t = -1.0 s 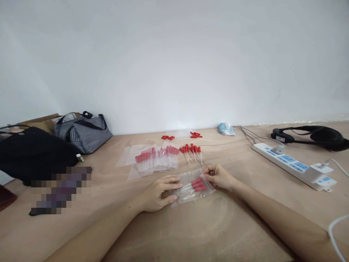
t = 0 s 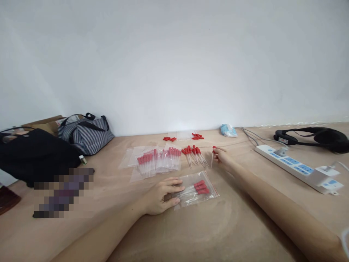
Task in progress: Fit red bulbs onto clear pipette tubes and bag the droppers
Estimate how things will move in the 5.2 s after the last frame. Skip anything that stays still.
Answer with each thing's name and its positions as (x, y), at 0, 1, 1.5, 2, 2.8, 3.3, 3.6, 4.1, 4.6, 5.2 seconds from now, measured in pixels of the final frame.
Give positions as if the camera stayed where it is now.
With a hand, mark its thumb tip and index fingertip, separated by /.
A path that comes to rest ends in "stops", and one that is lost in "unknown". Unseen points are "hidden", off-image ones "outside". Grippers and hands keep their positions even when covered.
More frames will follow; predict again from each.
clear zip bag: (195, 189) (198, 192) (198, 192) (197, 188) (198, 192) (196, 191) (197, 190) (197, 190) (214, 199) (215, 161)
red-bulb dropper: (213, 156) (200, 178) (193, 184) (193, 184) (193, 184) hidden hidden hidden hidden hidden
red-bulb dropper: hidden hidden (202, 156) (204, 155) (216, 164) (201, 173) (192, 182) (192, 181) hidden hidden
left hand: (179, 201)/(187, 190) (179, 201)/(186, 183) (179, 200)/(186, 187) (179, 201)/(186, 187) (179, 200)/(186, 187) (179, 201)/(186, 185) (179, 200)/(186, 184) (179, 200)/(186, 185) (177, 189)/(181, 180) (133, 158)/(129, 160)
right hand: (210, 149)/(212, 151) (202, 176)/(206, 177) (205, 169)/(208, 172) (203, 155)/(204, 154) (214, 161)/(222, 157) (203, 170)/(208, 170) (201, 176)/(200, 177) (204, 165)/(202, 171) (220, 181)/(221, 181) (214, 148)/(212, 147)

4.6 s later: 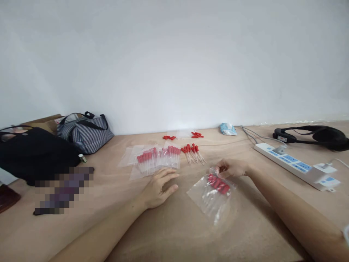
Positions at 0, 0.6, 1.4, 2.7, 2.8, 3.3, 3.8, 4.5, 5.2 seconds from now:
clear zip bag: (212, 195) (214, 159) (216, 154) (220, 157) stops
clear zip bag: hidden (131, 154) (131, 146) (184, 186) (184, 185) (175, 199) (180, 192) (182, 189) (181, 185)
red-bulb dropper: hidden hidden hidden (204, 149) (207, 152) (214, 158) (211, 160) (204, 169) (197, 174)
left hand: (176, 186)/(181, 178) (133, 157)/(129, 158) (126, 144)/(126, 140) (183, 197)/(186, 182) (178, 192)/(183, 181) (171, 193)/(177, 189) (182, 198)/(178, 177) (185, 202)/(186, 179) (188, 196)/(188, 176)
right hand: (218, 179)/(220, 179) (213, 147)/(211, 145) (210, 161)/(209, 160) (204, 151)/(206, 142) (206, 152)/(211, 140) (212, 157)/(216, 147) (213, 155)/(217, 151) (205, 162)/(209, 158) (200, 171)/(202, 170)

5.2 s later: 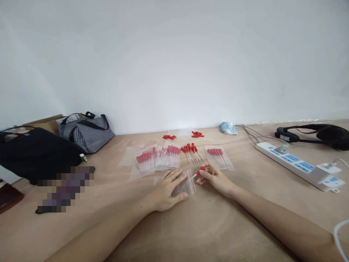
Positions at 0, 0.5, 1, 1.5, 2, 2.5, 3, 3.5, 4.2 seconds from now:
clear zip bag: (181, 185) (186, 182) (188, 182) stops
red-bulb dropper: (196, 174) (198, 177) (195, 180) (190, 184) stops
red-bulb dropper: hidden hidden hidden hidden hidden (198, 153) (213, 162) (195, 177) (187, 182)
left hand: (188, 196)/(188, 176) (195, 190)/(194, 172) (181, 198)/(183, 182) (181, 198)/(184, 182) (178, 197)/(184, 182) (178, 197)/(184, 182) (178, 197)/(184, 182) (178, 197)/(184, 177) (178, 197)/(183, 181)
right hand: (199, 171)/(202, 170) (197, 181)/(200, 177) (200, 178)/(204, 174) (199, 182)/(197, 180) (206, 159)/(205, 159) (197, 152)/(198, 151) (211, 161)/(217, 151) (199, 174)/(204, 174) (202, 158)/(203, 158)

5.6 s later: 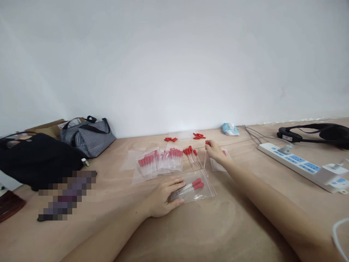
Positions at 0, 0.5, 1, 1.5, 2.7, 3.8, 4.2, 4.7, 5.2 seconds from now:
red-bulb dropper: (206, 154) (216, 164) (198, 174) (190, 180) (190, 184) hidden hidden hidden hidden
red-bulb dropper: hidden hidden hidden hidden (196, 156) (205, 174) (195, 184) hidden hidden
right hand: (208, 146)/(206, 143) (218, 159)/(221, 158) (203, 172)/(206, 170) (197, 173)/(197, 175) (194, 153)/(195, 154) (207, 173)/(212, 170) (202, 178)/(204, 179) (205, 165)/(207, 167) (194, 157)/(194, 157)

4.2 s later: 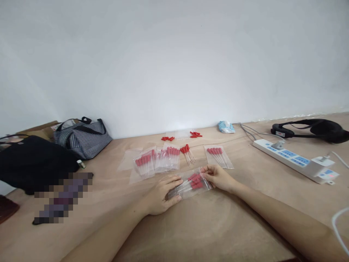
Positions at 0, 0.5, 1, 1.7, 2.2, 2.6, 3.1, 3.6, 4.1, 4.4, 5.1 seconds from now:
clear zip bag: (190, 185) (191, 185) (188, 183) (191, 184) (191, 185) (190, 185) (190, 186) (190, 185) (191, 184) (191, 183) (211, 155)
red-bulb dropper: hidden hidden (190, 154) (217, 162) (212, 164) (206, 168) (202, 171) (191, 179) hidden hidden hidden
left hand: (180, 199)/(184, 182) (179, 200)/(184, 183) (179, 200)/(184, 183) (179, 199)/(184, 182) (180, 199)/(184, 182) (179, 198)/(184, 178) (179, 198)/(184, 178) (180, 198)/(184, 178) (180, 198)/(184, 179) (180, 198)/(184, 178) (129, 161)/(122, 161)
right hand: (199, 176)/(201, 176) (202, 163)/(204, 165) (191, 155)/(191, 155) (212, 165)/(218, 149) (211, 161)/(216, 157) (206, 164)/(212, 162) (203, 166)/(209, 164) (196, 173)/(199, 172) (199, 166)/(206, 175) (196, 174)/(202, 176) (217, 142)/(219, 138)

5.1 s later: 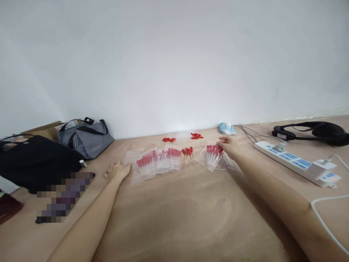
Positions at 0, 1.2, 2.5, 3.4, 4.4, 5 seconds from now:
clear zip bag: (131, 158) (186, 189) (192, 187) stops
red-bulb dropper: hidden hidden (214, 165) (194, 185) (190, 192) (190, 191)
left hand: (131, 162)/(124, 162) (172, 191)/(177, 186) (183, 198)/(187, 181) (184, 198)/(188, 182) (177, 202)/(182, 188) (177, 199)/(183, 193)

